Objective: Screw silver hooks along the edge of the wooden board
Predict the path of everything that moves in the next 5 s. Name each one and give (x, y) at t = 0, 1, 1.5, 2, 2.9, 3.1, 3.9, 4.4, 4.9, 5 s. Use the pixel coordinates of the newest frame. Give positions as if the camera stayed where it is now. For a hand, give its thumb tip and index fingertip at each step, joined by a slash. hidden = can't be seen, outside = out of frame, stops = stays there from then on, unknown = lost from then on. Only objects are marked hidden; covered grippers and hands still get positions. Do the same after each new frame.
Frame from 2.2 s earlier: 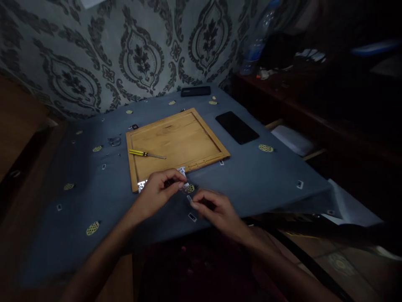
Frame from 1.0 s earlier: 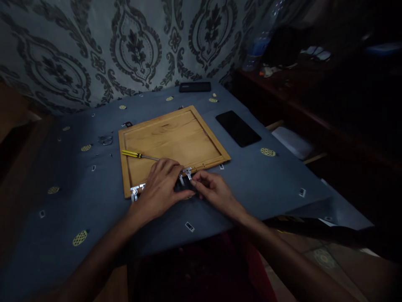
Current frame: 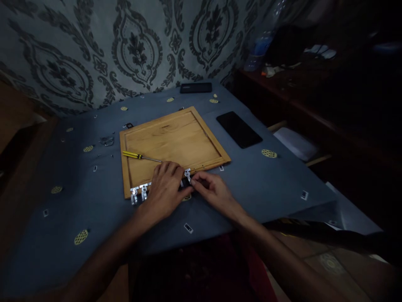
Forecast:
right hand: (189, 180)/(192, 187) (199, 175)/(191, 173) (197, 176)/(191, 174) (196, 182)/(188, 178) stops

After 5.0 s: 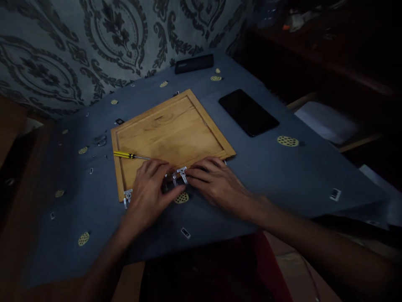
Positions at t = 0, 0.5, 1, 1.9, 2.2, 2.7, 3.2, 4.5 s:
left hand: (181, 182)/(177, 169) (118, 167)/(120, 165) (87, 164)/(89, 165) (109, 158)/(106, 153) (109, 158)/(106, 153) (109, 159)/(105, 153) (92, 159)/(90, 154) (179, 167)/(181, 172)

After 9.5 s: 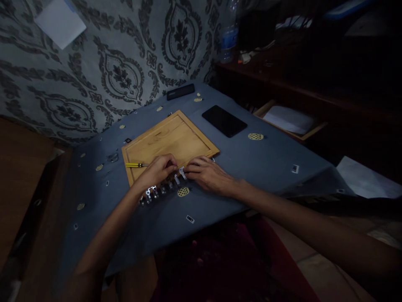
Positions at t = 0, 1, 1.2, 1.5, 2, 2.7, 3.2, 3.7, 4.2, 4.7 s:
yellow and black screwdriver: (139, 165) (139, 165) (139, 165) (139, 165) (139, 165) (139, 165) (139, 165) (143, 167) (129, 157) (137, 157)
left hand: (176, 168)/(176, 169) (181, 169)/(180, 170) (181, 169)/(180, 170) (181, 169)/(180, 170) (186, 167)/(183, 168) (173, 167)/(172, 167) (135, 162)/(133, 158) (136, 159)/(132, 155) (123, 150)/(124, 151) (131, 148)/(123, 149)

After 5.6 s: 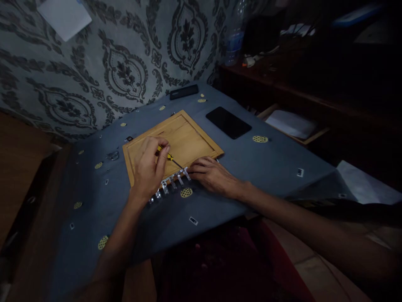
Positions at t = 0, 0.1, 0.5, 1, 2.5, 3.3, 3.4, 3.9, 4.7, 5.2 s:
left hand: (167, 146)/(169, 148) (169, 147)/(171, 149) (170, 147)/(172, 149) (173, 148)/(172, 144) (172, 149)/(171, 140) (175, 150)/(172, 143) (175, 150)/(173, 142) (172, 154)/(175, 141) (178, 153)/(181, 140) (176, 153)/(177, 138)

